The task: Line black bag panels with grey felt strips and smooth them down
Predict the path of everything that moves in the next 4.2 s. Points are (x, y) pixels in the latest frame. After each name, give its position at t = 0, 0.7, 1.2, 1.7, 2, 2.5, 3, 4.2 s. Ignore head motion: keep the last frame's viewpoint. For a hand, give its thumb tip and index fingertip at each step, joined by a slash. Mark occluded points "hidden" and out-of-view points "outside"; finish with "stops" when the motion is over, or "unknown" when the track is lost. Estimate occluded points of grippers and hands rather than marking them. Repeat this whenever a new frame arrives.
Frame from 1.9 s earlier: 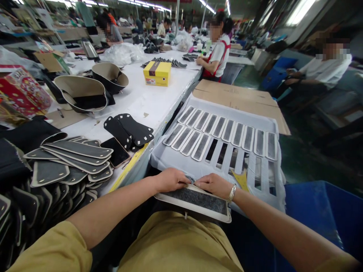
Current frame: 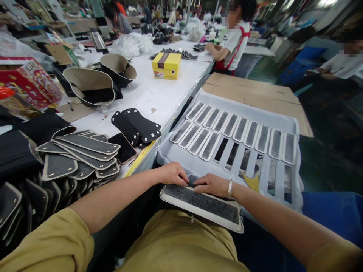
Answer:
left hand: (185, 186)/(190, 184) (176, 178)/(178, 177) (175, 179)/(178, 179) (176, 180)/(179, 179) (178, 181)/(181, 181) (211, 214)/(220, 212) (225, 227)/(226, 226) (224, 224)/(224, 225)
right hand: (194, 190)/(193, 192) (186, 187)/(184, 186) (178, 183)/(181, 187) (186, 188)/(182, 186) (222, 201)/(210, 192) (233, 201)/(224, 190) (240, 232)/(243, 240) (246, 234)/(240, 233)

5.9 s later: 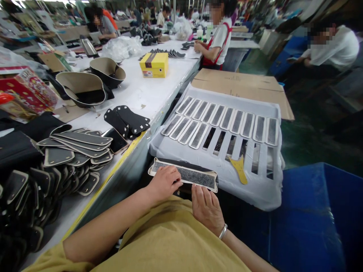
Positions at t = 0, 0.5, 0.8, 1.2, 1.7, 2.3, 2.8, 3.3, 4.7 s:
left hand: (181, 183)/(179, 183) (177, 181)/(177, 177) (164, 178)/(165, 178) (164, 176)/(164, 179) (154, 173)/(152, 174) (154, 172)/(151, 174) (151, 172)/(148, 162) (153, 176)/(148, 158) (164, 181)/(169, 161)
right hand: (196, 198)/(193, 186) (187, 195)/(184, 184) (184, 193)/(181, 182) (179, 191)/(175, 181) (171, 187)/(167, 178) (162, 184)/(159, 174) (158, 184)/(155, 172) (196, 202)/(195, 187) (198, 197)/(195, 166)

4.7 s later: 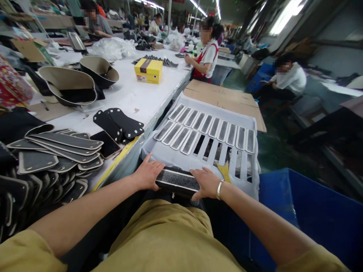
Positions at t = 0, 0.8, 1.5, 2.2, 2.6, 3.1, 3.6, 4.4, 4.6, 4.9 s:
black bag with grey felt-lined base panel: (178, 181) (173, 182) (179, 180) (178, 181) (177, 181) (175, 182) (177, 179) (181, 173) (179, 175) (178, 177)
yellow plastic scraper tool: (224, 172) (224, 172) (228, 176) (232, 182) (214, 200) (213, 196) (211, 197) stops
left hand: (160, 186)/(165, 166) (188, 197)/(193, 179) (195, 190)/(196, 172) (199, 197)/(202, 177) (200, 196)/(204, 180) (199, 201)/(201, 183) (208, 176)/(211, 183) (206, 175)/(217, 178) (205, 176)/(215, 180) (204, 178)/(213, 184)
right hand: (193, 201)/(189, 171) (192, 204)/(193, 179) unknown

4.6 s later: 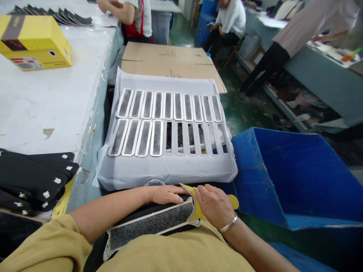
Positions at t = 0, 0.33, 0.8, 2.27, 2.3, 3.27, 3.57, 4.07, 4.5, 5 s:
black bag with grey felt-lined base panel: (150, 224) (151, 224) (152, 224) (155, 222) (155, 222) (151, 231) (150, 234) (143, 239) (144, 236) (145, 233)
yellow plastic scraper tool: (199, 206) (198, 205) (198, 201) (199, 201) (198, 201) (201, 205) (179, 203) (122, 225) (101, 233) (96, 236)
left hand: (185, 203)/(197, 197) (183, 204)/(196, 202) (184, 205)/(199, 195) (184, 193)/(186, 202) (184, 193)/(186, 202) unknown
right hand: (197, 189)/(200, 196) (195, 189)/(199, 195) (192, 186)/(196, 191) (185, 189)/(190, 191) (185, 190)/(190, 191) (196, 186)/(197, 196) (171, 184)/(179, 192) (112, 210)/(132, 204) (91, 221)/(114, 210) (81, 230)/(106, 215)

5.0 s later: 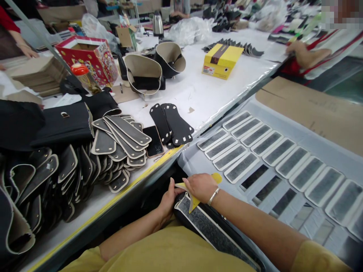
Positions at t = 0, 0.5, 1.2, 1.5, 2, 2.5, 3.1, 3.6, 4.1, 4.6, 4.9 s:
black bag with grey felt-lined base panel: (214, 233) (214, 233) (217, 237) (220, 234) (217, 239) (221, 242) (213, 233) (220, 240) (223, 241) (217, 242) (216, 234)
yellow plastic scraper tool: (196, 194) (197, 196) (202, 208) (223, 212) (213, 207) (273, 258) outside outside outside outside outside
left hand: (173, 178)/(191, 191) (176, 186)/(185, 192) (183, 192)/(190, 191) (188, 187)/(195, 191) (189, 191)/(195, 190) (204, 225)/(208, 196) outside/(269, 258) outside outside outside/(276, 267) (235, 266)/(256, 247)
right hand: (183, 179)/(190, 185) (181, 184)/(187, 187) (189, 191)/(194, 195) (212, 190)/(215, 200) (204, 189)/(209, 195) (270, 239)/(266, 246) outside outside outside outside outside

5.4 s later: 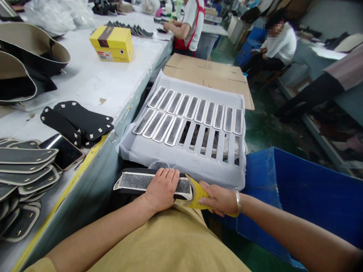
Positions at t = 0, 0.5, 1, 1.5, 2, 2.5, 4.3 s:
yellow plastic scraper tool: (200, 196) (200, 195) (198, 196) (197, 199) (194, 196) (191, 192) (198, 172)
left hand: (172, 191)/(179, 172) (173, 190)/(179, 172) (173, 190)/(179, 172) (173, 191)/(179, 172) (173, 190)/(179, 172) (177, 194)/(181, 170) (165, 206)/(164, 172)
right hand: (198, 201)/(201, 196) (198, 201)/(197, 194) (196, 201)/(197, 195) (193, 202)/(194, 195) (191, 201)/(192, 195) (187, 193)/(189, 188) (188, 167)/(186, 162)

